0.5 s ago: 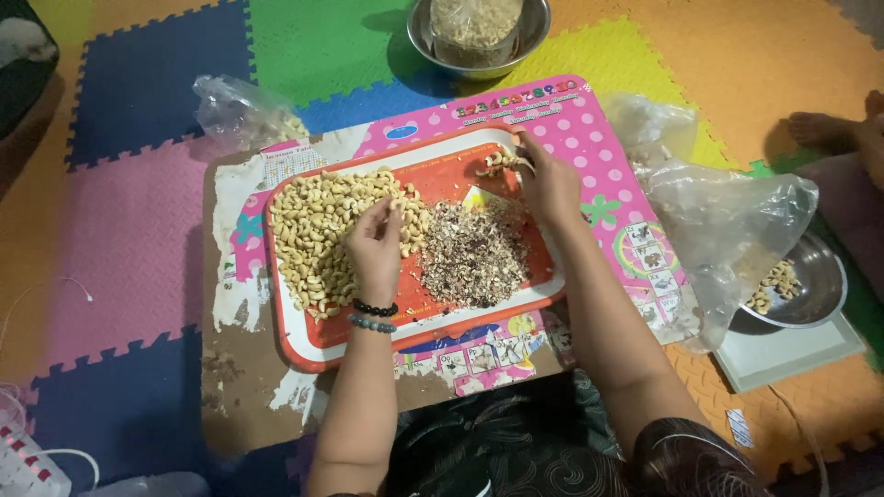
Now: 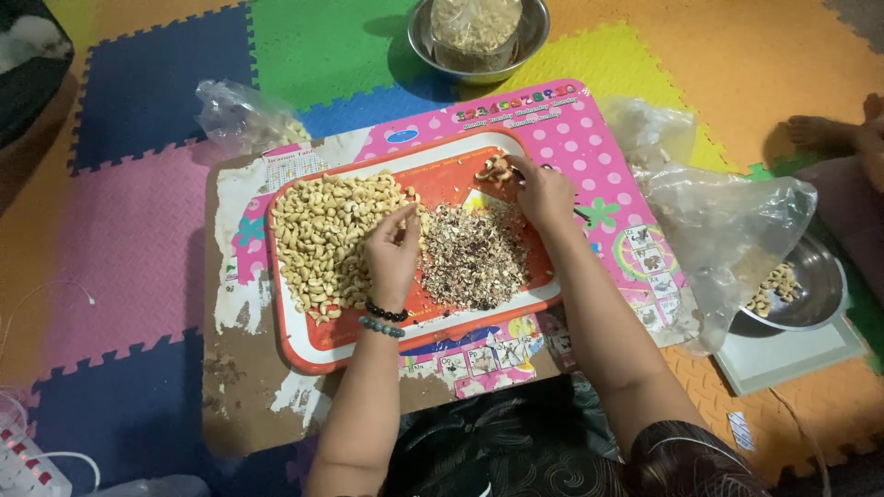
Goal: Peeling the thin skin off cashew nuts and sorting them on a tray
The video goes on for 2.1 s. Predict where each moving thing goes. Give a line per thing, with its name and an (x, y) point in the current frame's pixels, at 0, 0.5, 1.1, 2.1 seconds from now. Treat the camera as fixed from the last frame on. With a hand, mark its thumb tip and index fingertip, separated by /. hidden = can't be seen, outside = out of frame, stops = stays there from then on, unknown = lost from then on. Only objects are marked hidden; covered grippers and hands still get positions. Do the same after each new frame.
cashew nut with brown skin: (416, 206) (430, 211) stops
left hand: (414, 219)/(413, 205) (429, 219)/(428, 206) (423, 220)/(423, 205) (435, 221)/(431, 207)
right hand: (513, 184)/(507, 162) (439, 224)/(450, 176) (441, 227)/(434, 204) (449, 223)/(438, 218)

